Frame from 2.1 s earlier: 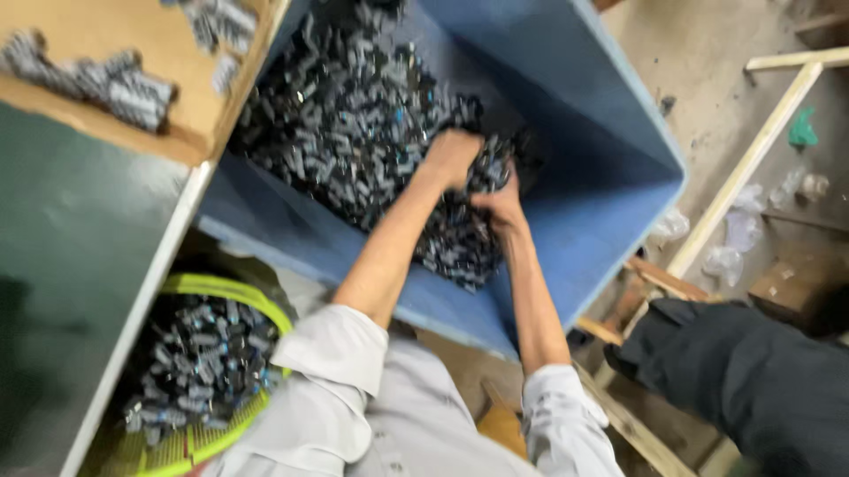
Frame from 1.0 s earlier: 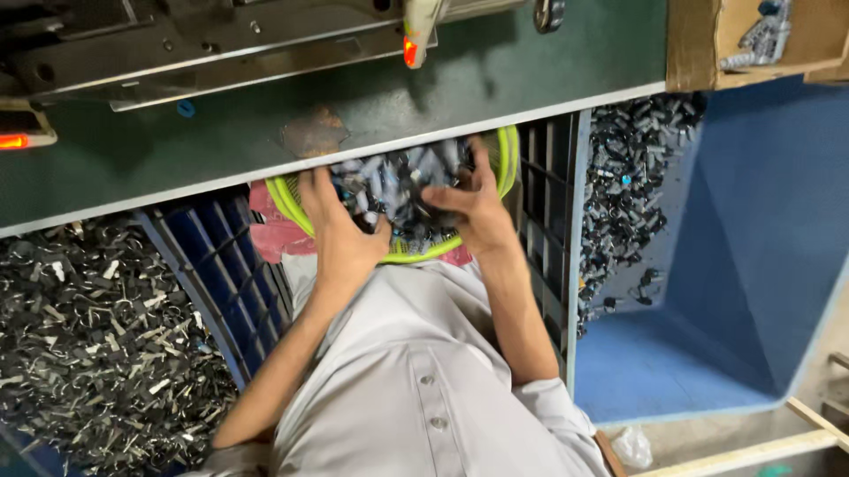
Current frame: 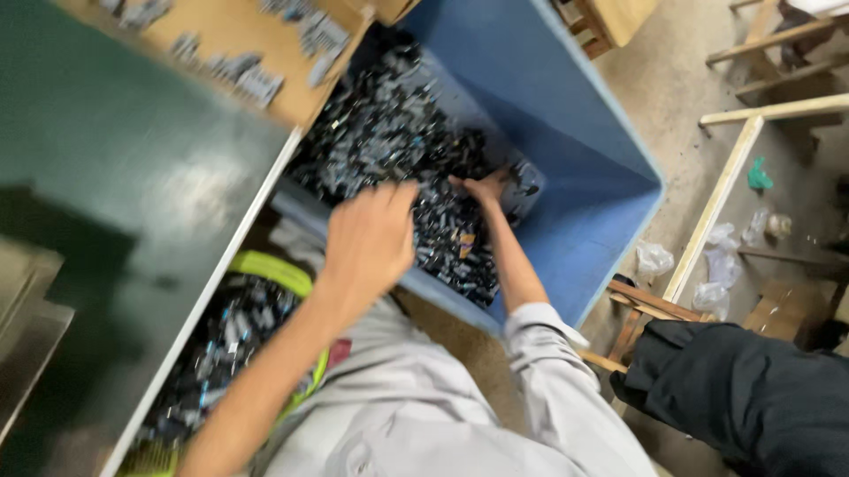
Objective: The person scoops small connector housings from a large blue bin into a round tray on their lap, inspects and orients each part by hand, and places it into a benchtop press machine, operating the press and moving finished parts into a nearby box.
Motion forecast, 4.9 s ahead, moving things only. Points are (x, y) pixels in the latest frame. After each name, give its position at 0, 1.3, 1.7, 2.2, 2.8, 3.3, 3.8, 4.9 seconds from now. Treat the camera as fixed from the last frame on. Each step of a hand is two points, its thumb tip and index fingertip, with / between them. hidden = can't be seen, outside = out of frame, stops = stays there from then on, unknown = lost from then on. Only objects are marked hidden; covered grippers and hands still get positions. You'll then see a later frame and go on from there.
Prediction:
round lime-green tray: (225, 364) (225, 364) (225, 364) (225, 364) (225, 364) (259, 310) (252, 319) (242, 340)
handful of connector housings: hidden (464, 67) (536, 103) (244, 332) (236, 338) hidden hidden hidden
left hand: (418, 201)/(425, 170) (479, 88)/(500, 25) (526, 130)/(559, 31) (281, 354)/(203, 361) (269, 349)/(162, 380) (225, 409)/(161, 427) (211, 418)/(165, 424) (205, 432)/(136, 456)
right hand: (419, 152)/(519, 124) (399, 73)/(423, 29) (485, 104)/(491, 68) (266, 329)/(228, 296) (283, 319)/(226, 289) (266, 236)/(254, 207) (243, 228)/(216, 236) (289, 333)/(288, 276)

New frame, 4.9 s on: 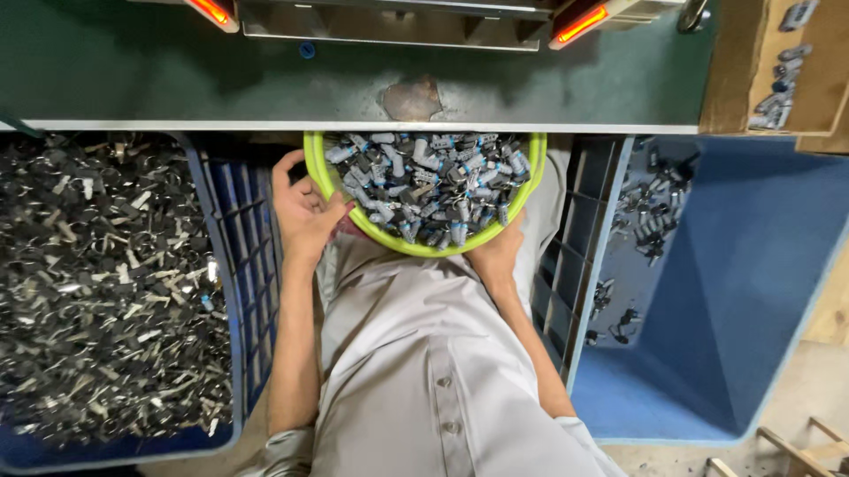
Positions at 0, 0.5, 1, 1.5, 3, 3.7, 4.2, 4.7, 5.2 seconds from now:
small grey-blue connector housing: hidden hidden (463, 186) (453, 146) (378, 180) (479, 45) hidden hidden hidden
left hand: (344, 193)/(307, 150) (349, 182)/(343, 167) (447, 201)/(443, 172) (397, 178)/(390, 171) (360, 195)/(343, 178) (177, 213)/(196, 210) (297, 245)/(327, 233) (405, 172)/(406, 158) (355, 162)/(301, 138)
right hand: (455, 216)/(502, 190) (522, 196)/(534, 189) (485, 187)/(481, 176) (449, 147)/(471, 137) (397, 174)/(399, 164) (506, 17)/(507, 15) outside (428, 161)/(432, 138) (464, 148)/(474, 146)

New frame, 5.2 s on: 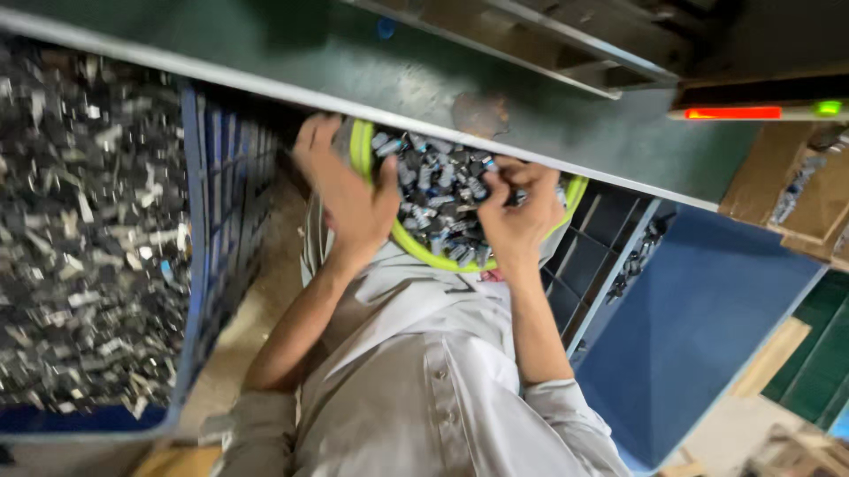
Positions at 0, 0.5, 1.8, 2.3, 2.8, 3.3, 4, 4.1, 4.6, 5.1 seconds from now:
small grey-blue connector housing: hidden (488, 182) (572, 132) outside outside hidden hidden hidden hidden hidden
small grey-blue connector housing: hidden hidden hidden hidden (447, 196) (480, 184) (509, 81) (514, 65) outside hidden
small grey-blue connector housing: hidden hidden hidden hidden hidden hidden hidden hidden (484, 209) (472, 193)
left hand: (388, 161)/(338, 121) (395, 183)/(351, 156) (409, 174)/(422, 188) (410, 194)/(417, 211) (438, 200)/(433, 186) (225, 274)/(250, 266) (451, 207)/(475, 188) (457, 207)/(473, 191) (455, 200)/(481, 174) (442, 218)/(463, 200)
right hand: (504, 174)/(519, 178) (497, 184)/(523, 183) (577, 111)/(624, 110) outside (468, 201)/(477, 195) (462, 198)/(486, 170) unknown

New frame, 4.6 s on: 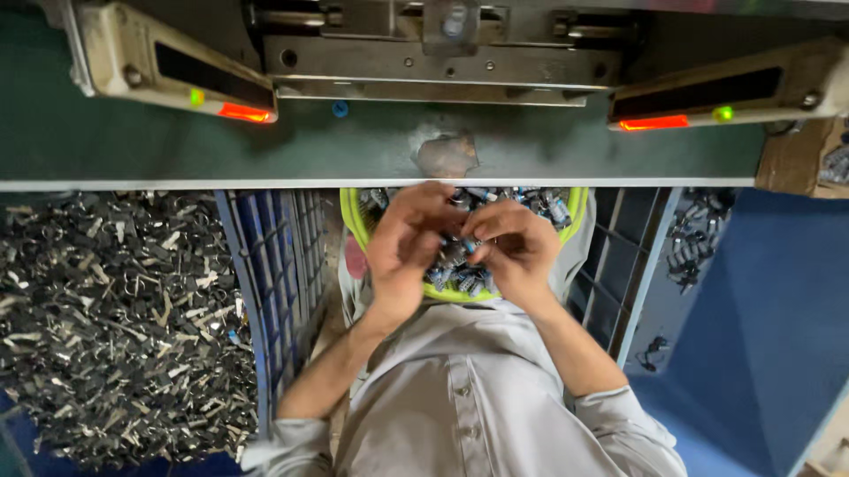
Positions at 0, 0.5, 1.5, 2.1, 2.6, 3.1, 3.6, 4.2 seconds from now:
small grey-blue connector housing: (467, 246) (464, 227) (457, 18) hidden hidden hidden hidden hidden
small grey-blue connector housing: hidden hidden hidden (439, 226) (533, 38) (507, 27) (480, 16) hidden
small grey-blue connector housing: hidden hidden hidden hidden hidden hidden (450, 235) (463, 224)
left hand: (435, 245)/(450, 218) (428, 263)/(437, 247) (374, 257)/(394, 264) (398, 264)/(403, 251) (346, 275)/(341, 256) (408, 230)/(420, 202) (423, 235)/(424, 225) (426, 265)/(425, 262)
right hand: (475, 241)/(481, 232) (463, 233)/(481, 217) (457, 212)/(441, 175) (435, 230)/(454, 220) (534, 58)/(544, 76) (515, 83)/(488, 79) (454, 243)/(462, 225) (466, 214)/(482, 200)

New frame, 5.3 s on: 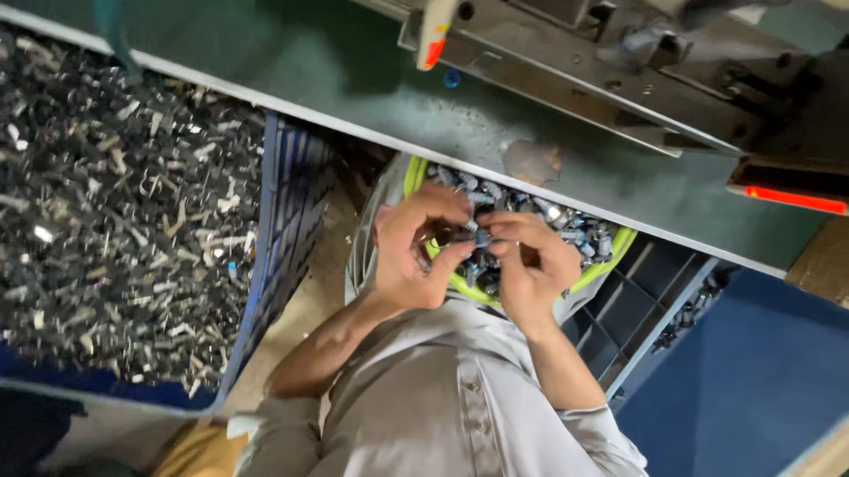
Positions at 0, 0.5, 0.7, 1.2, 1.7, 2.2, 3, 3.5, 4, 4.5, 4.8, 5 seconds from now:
small grey-blue connector housing: (480, 237) (484, 231) (532, 223) (634, 29) (654, 37) hidden hidden hidden hidden hidden hidden hidden
left hand: (467, 245)/(457, 226) (281, 223)/(267, 241) (177, 206)/(217, 219) outside (481, 226)/(484, 221) (519, 238)/(522, 232) (520, 61)/(545, 50) (539, 97)/(530, 31) (533, 201)/(540, 207) (482, 173)/(489, 152) (523, 24)/(557, 15) (510, 36)/(526, 4)
right hand: (502, 231)/(506, 226) (490, 232)/(502, 221) (523, 218)/(555, 205) (660, 25)/(661, 30) (533, 253)/(553, 228) (510, 240)/(522, 243) (576, 247)/(572, 245) (589, 239)/(585, 239) (552, 247)/(571, 239) (557, 246)/(579, 240) (514, 254)/(551, 246) (509, 251)/(540, 243)

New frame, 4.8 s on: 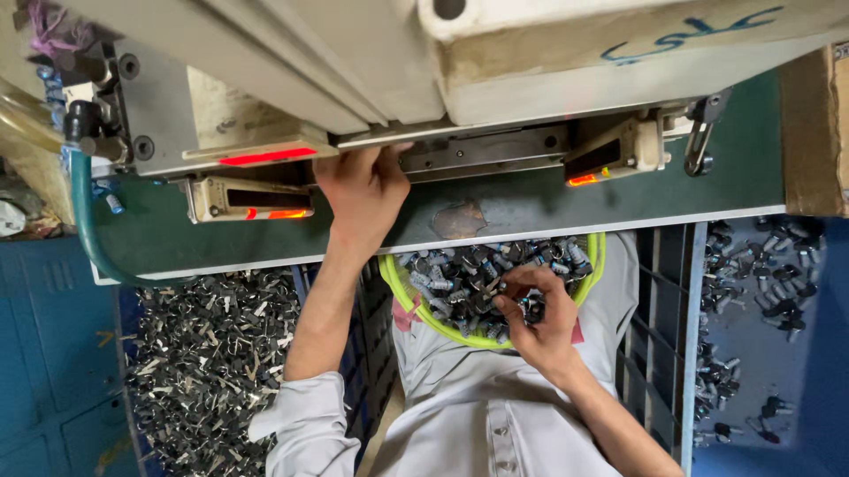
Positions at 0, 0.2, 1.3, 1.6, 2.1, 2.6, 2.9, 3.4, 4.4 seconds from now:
left hand: (385, 148)/(395, 136) (389, 155)/(384, 135) (409, 165)/(401, 157) (409, 166)/(401, 164) (413, 166)/(409, 165) (424, 163)/(422, 159) (426, 166)/(426, 155) (104, 223)/(135, 221) (329, 261)/(247, 234)
right hand: (501, 297)/(522, 278) (499, 296)/(514, 279) (487, 297)/(482, 293) (489, 299)/(482, 294) (483, 293)/(486, 285) (485, 295)/(486, 289) (481, 290)/(482, 284) (472, 283)/(471, 273) (446, 304)/(454, 302)

